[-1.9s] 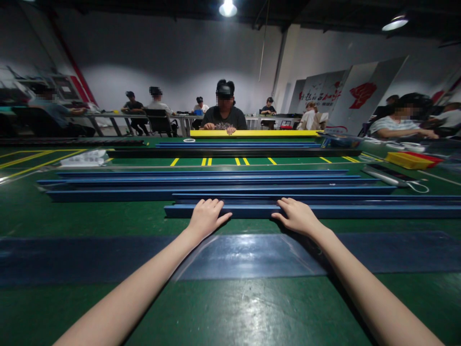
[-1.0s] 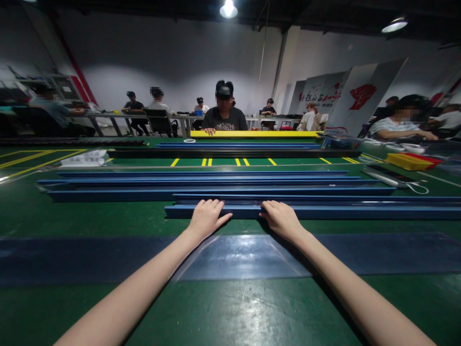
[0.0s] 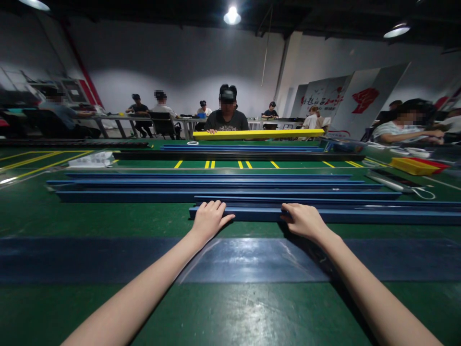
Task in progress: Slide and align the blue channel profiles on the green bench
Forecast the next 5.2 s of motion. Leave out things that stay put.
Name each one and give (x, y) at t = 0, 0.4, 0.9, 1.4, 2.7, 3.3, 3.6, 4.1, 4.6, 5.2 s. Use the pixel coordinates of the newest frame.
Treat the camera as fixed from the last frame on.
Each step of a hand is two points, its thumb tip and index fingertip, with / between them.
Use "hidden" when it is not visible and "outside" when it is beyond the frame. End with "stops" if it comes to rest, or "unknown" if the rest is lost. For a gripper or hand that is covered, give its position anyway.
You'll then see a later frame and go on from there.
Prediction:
left hand: (234, 216)/(224, 211) (234, 215)/(222, 211) (234, 215)/(222, 212) (234, 215)/(222, 212) (233, 215)/(222, 211) (234, 215)/(222, 211) (233, 215)/(222, 212) (230, 213)/(222, 213) (208, 215)/(206, 214) (214, 215)/(212, 210)
right hand: (283, 216)/(284, 215) (270, 217)/(271, 214) (269, 217)/(271, 213) (270, 217)/(271, 214) (269, 217)/(272, 214) (269, 217)/(271, 214) (269, 217)/(272, 214) (267, 215)/(268, 213) (245, 215)/(249, 214) (243, 215)/(244, 214)

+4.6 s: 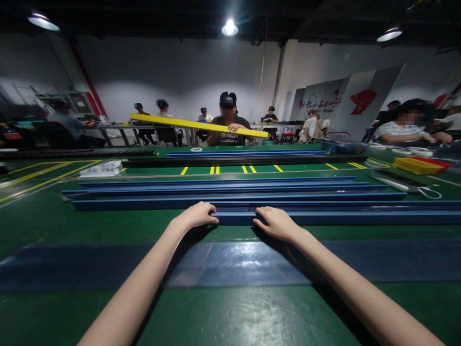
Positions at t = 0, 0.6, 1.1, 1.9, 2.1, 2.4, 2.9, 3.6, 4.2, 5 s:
long blue channel profile: (382, 215) (378, 215) (383, 214) (367, 214) (348, 214) (326, 215) (326, 217) (308, 215) (281, 216) (256, 216)
left hand: (218, 220)/(215, 219) (224, 220)/(222, 216) (266, 218)/(260, 215) (247, 217)/(243, 215) (226, 217)/(223, 215) (223, 220)/(221, 216) (240, 220)/(235, 217) (238, 219)/(233, 217) (227, 219)/(222, 217) (228, 217)/(223, 215)
right hand: (254, 220)/(257, 219) (252, 220)/(252, 218) (309, 216)/(311, 217) (289, 214)/(289, 217) (268, 214)/(268, 216) (245, 215)/(247, 216) (288, 215)/(289, 216) (272, 212)/(275, 215) (258, 214)/(260, 216) (283, 211)/(284, 215)

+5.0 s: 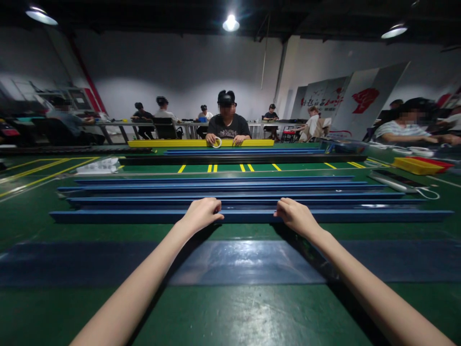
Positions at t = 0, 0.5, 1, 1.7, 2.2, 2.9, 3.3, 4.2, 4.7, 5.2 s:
long blue channel profile: (251, 214) (232, 214) (228, 213) (228, 212) (223, 211) (221, 205) (222, 203) (218, 202) stops
long blue channel profile: (217, 185) (217, 185) (217, 185) (217, 185) (217, 185) (217, 185) (217, 185) (224, 181) (225, 178) (230, 170)
left hand: (223, 216)/(218, 214) (228, 214)/(221, 212) (228, 209)/(220, 213) (214, 199)/(213, 196) (213, 197)/(212, 197) (209, 194)/(211, 192) (208, 191)/(209, 191) (224, 175)/(220, 182) (223, 171)/(218, 178) (217, 157)/(214, 165)
right hand: (278, 210)/(280, 214) (250, 211)/(253, 212) (270, 206)/(279, 206) (264, 204)/(266, 195) (264, 201)/(268, 198) (259, 196)/(265, 196) (258, 193)/(263, 194) (252, 177)/(256, 182) (250, 172)/(255, 178) (260, 157)/(262, 166)

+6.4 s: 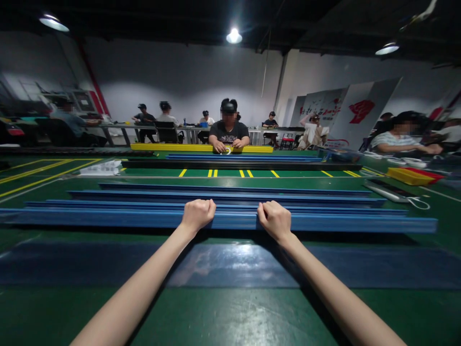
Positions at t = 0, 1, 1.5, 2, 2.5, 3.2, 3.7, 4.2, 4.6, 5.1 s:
long blue channel profile: (218, 220) (213, 222) (209, 217) (208, 215) (203, 215) (199, 215) (198, 216) (191, 216) (194, 216) (178, 217)
left hand: (211, 202)/(208, 212) (210, 208)/(207, 215) (205, 205)/(203, 210) (212, 205)/(209, 213) (248, 218)/(242, 216) (248, 218)/(242, 217) (253, 222)/(245, 217) stops
right hand: (261, 205)/(263, 216) (257, 213)/(260, 220) (253, 215)/(253, 220) (259, 216)/(260, 214) (268, 216)/(274, 218) (282, 219)/(288, 220) (275, 219)/(283, 221) (276, 221)/(283, 221) (280, 220)/(290, 221) (270, 221)/(278, 220)

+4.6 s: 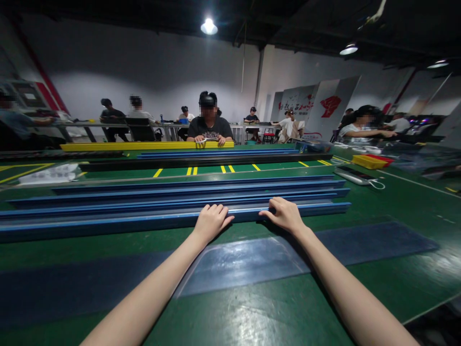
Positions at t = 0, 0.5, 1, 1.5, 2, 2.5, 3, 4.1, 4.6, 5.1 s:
long blue channel profile: (166, 219) (146, 222) (144, 222) (122, 224) (114, 224) stops
long clear plastic sleeve: (212, 268) (212, 268) (212, 268) (212, 268) (212, 268) (212, 268) (212, 268) (212, 234) (213, 222) (212, 212)
left hand: (233, 217)/(225, 215) (233, 217)/(225, 216) (232, 216)/(225, 215) (232, 216)/(224, 214) (231, 215)/(224, 214) (231, 215)/(224, 215) (230, 215)/(223, 215) (229, 209)/(224, 214) (249, 232)/(253, 214) (240, 222)/(246, 209)
right hand: (260, 212)/(270, 212) (250, 214)/(258, 212) (270, 209)/(278, 211) (252, 212)/(260, 211) (263, 210)/(272, 210) (258, 212)/(264, 210) (252, 252)/(254, 236) (256, 220)/(259, 224) (270, 199)/(269, 202) (282, 195)/(281, 195)

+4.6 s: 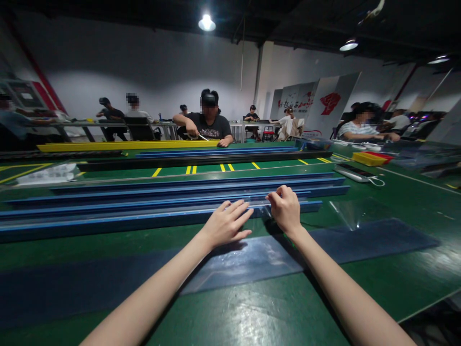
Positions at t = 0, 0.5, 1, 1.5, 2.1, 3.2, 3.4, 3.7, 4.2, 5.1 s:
long clear plastic sleeve: (212, 221) (211, 211) (208, 205) stops
left hand: (249, 231)/(253, 212) (239, 220)/(246, 208) (235, 216)/(238, 204) (235, 216)/(238, 204) stops
right hand: (270, 197)/(269, 200) (282, 193)/(281, 194) (267, 199)/(267, 192) (257, 206)/(258, 196) (262, 199)/(265, 201) (250, 208)/(252, 200) (252, 206)/(254, 201) (267, 198)/(270, 202) (268, 200)/(270, 202) (262, 201)/(262, 202)

